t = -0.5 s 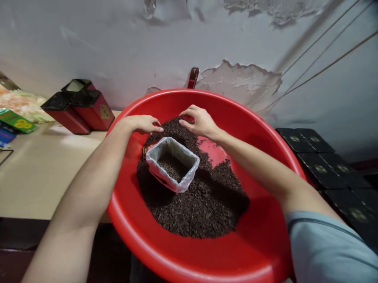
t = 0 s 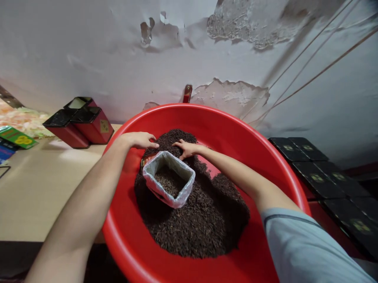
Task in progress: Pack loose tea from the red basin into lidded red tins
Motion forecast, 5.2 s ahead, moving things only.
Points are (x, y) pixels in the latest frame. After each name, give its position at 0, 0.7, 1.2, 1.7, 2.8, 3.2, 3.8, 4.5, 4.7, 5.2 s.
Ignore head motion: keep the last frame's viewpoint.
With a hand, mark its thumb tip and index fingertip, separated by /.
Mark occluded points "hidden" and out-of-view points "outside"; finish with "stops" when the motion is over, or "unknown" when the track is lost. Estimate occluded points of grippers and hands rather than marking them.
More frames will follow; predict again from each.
clear plastic liner bag: (169, 178) (169, 178) (169, 178) (169, 178) (169, 178) (169, 178) (169, 178) (169, 178) (170, 178) (174, 172)
left hand: (159, 146)/(155, 141) (162, 149)/(160, 143) (161, 145)/(158, 139) (157, 145)/(157, 146) (164, 177)/(163, 183) (182, 168)/(182, 168) (155, 146)/(158, 146) (170, 148)/(166, 151) (167, 159)/(165, 156) (170, 150)/(170, 149)
right hand: (179, 161)/(171, 146) (179, 157)/(174, 146) (183, 147)/(179, 136) (162, 166)/(159, 145) (202, 148)/(199, 146) (197, 165)/(194, 155) (182, 171)/(180, 154) (187, 158)/(184, 146) (187, 154)/(181, 138) (168, 162)/(164, 150)

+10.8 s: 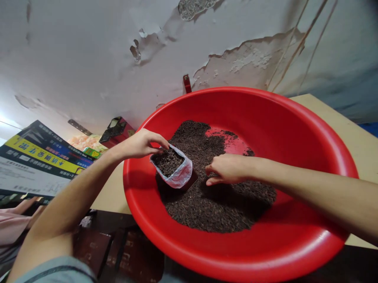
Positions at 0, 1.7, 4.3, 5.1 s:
red tea tin: (173, 169) hidden (181, 182) (181, 182)
clear plastic liner bag: (172, 166) hidden (177, 178) (177, 178)
right hand: (207, 184)/(212, 177) (190, 177)/(172, 154) (191, 147)/(199, 148) unknown

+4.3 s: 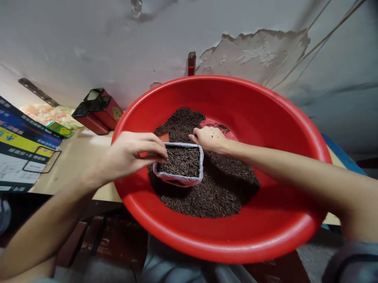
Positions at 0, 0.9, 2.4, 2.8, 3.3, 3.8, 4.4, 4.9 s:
clear plastic liner bag: (179, 164) (179, 164) (179, 164) (179, 164) (179, 164) (177, 163) (170, 159) (167, 163)
left hand: (161, 155)/(165, 158) (210, 169)/(226, 137) (168, 136)/(168, 134) (176, 173)/(178, 137) (168, 148)/(169, 131) (164, 150)/(165, 143) (148, 141)/(149, 120) (143, 156)/(143, 138)

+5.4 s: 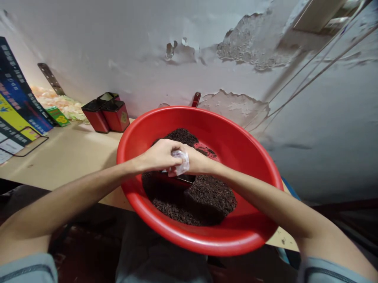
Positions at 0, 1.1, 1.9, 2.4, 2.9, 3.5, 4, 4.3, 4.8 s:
red tea tin: (176, 179) (162, 159) (170, 161) (165, 164) (165, 163) (164, 167) (166, 170) (164, 169) (163, 167)
black tin lid: hidden hidden hidden hidden (162, 138) (175, 153) (178, 157) (177, 156) (173, 153)
clear plastic liner bag: (180, 162) (164, 138) (169, 152) (168, 153) (168, 154) (188, 156) hidden hidden hidden
left hand: (179, 161)/(185, 159) (170, 154)/(152, 121) (162, 163)/(177, 132) unknown

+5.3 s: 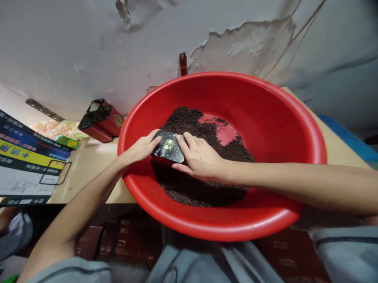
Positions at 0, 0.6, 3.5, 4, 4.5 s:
red tea tin: (168, 160) (168, 158) outside hidden hidden
black tin lid: (169, 147) (169, 147) outside hidden hidden
red tea tin with black lid: (109, 120) (109, 120) (109, 120) (109, 120) (107, 129)
left hand: (163, 137)/(163, 133) (160, 128)/(164, 135) outside (241, 125)/(249, 121) (102, 124)/(102, 120)

